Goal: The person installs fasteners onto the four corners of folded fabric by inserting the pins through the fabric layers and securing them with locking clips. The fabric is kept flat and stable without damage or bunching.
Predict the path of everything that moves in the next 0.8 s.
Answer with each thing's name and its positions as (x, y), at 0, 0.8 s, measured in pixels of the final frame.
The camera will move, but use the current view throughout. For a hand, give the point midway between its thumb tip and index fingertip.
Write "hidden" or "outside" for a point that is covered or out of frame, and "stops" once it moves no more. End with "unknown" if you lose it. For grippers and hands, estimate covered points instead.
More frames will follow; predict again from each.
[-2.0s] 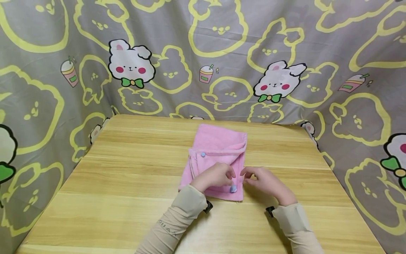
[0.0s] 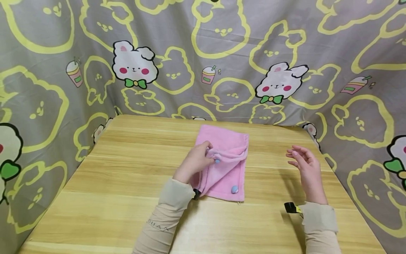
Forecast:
blue fastener: (218, 161) (239, 178)
left hand: (215, 156) (249, 190)

